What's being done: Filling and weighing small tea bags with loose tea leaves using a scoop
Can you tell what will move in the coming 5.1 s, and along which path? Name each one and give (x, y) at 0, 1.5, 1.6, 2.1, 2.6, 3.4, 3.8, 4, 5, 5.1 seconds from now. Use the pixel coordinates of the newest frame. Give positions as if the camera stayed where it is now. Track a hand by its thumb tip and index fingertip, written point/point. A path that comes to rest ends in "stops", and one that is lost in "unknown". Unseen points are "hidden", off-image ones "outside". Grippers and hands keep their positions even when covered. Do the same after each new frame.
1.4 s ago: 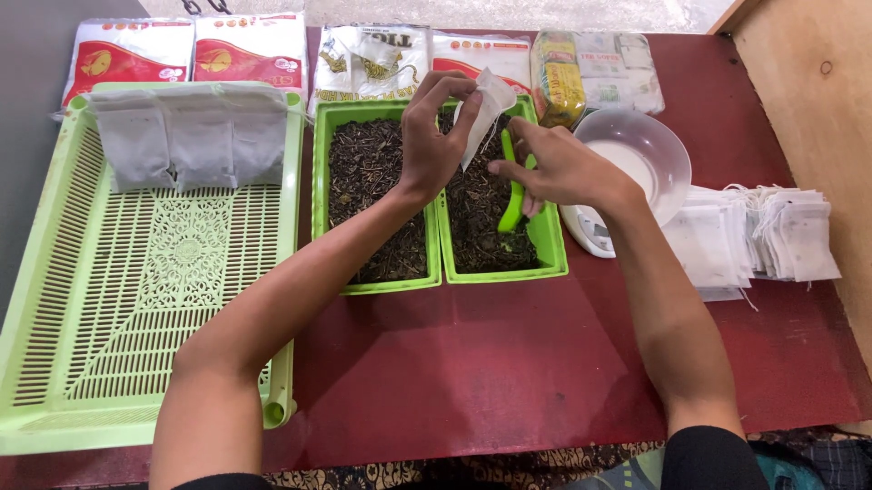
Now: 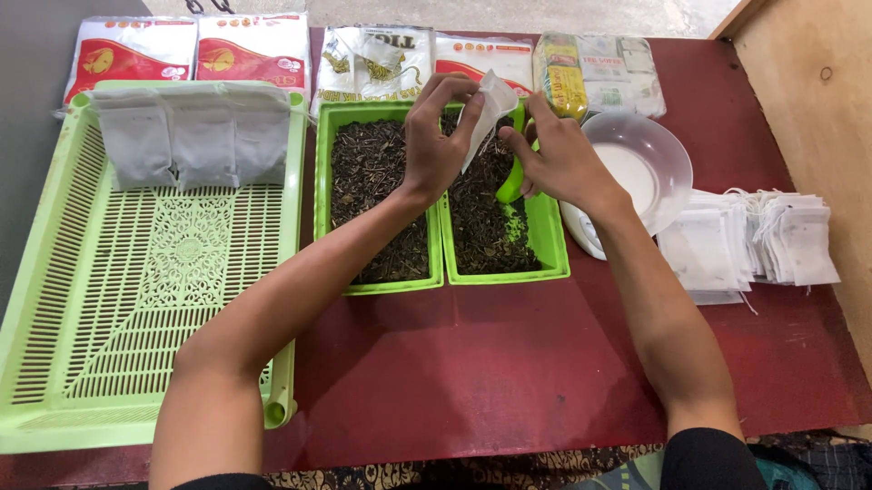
white tea bag: (488, 113) (482, 106) (482, 104) (475, 94) (476, 89) (463, 86) (457, 77) (450, 77) (459, 87) (459, 89)
green plastic scoop: (516, 171) (523, 124) (529, 124) (514, 130) (501, 130) (497, 176) (511, 124) (498, 124) (491, 133) (491, 132)
left hand: (480, 98)/(479, 92) (476, 96)/(475, 89) (475, 94)/(472, 86) (461, 77)/(458, 70) (460, 78)/(457, 73) (444, 70)/(442, 65) (440, 65)/(435, 64) (432, 64)/(427, 63) (442, 70)/(436, 70) (442, 72)/(438, 72)
right hand: (499, 133)/(518, 131) (526, 123)/(525, 119) (535, 119)/(532, 118) (516, 136)/(507, 126) (506, 150)/(487, 127) (525, 193)/(483, 177) (517, 132)/(513, 119) (509, 120)/(510, 108) (503, 126)/(504, 126) (501, 125)/(500, 122)

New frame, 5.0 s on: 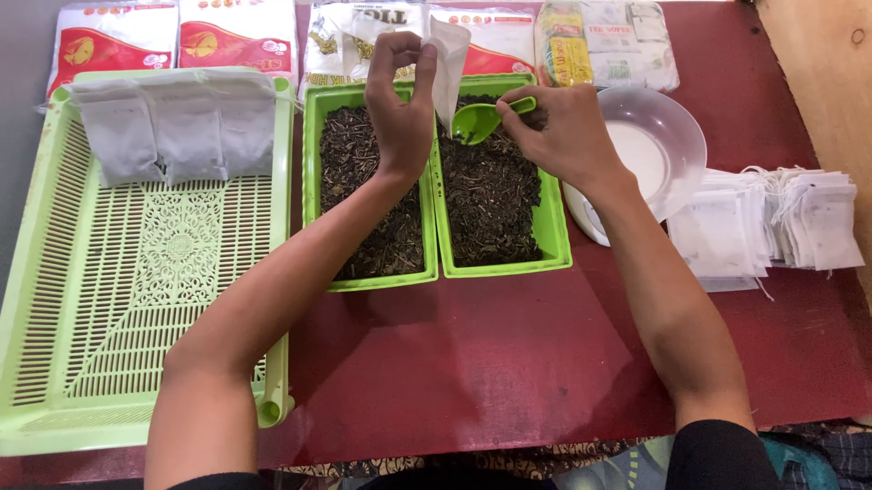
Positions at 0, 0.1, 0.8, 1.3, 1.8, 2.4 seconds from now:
white tea bag: (448, 68) (449, 70) (457, 81) (464, 84) (478, 88) (484, 86)
green plastic scoop: (486, 117) (486, 115) (493, 127) (501, 128) (510, 117) (516, 108)
left hand: (429, 49)/(423, 50) (430, 52)/(426, 52) (440, 59)/(436, 60) (450, 67)/(445, 67) (467, 78)/(460, 78) (473, 82)/(468, 83)
right hand: (498, 108)/(500, 109) (496, 108)/(495, 104) (505, 110)/(506, 115) (514, 110)/(515, 119) (523, 91)/(526, 106) (533, 79)/(534, 92)

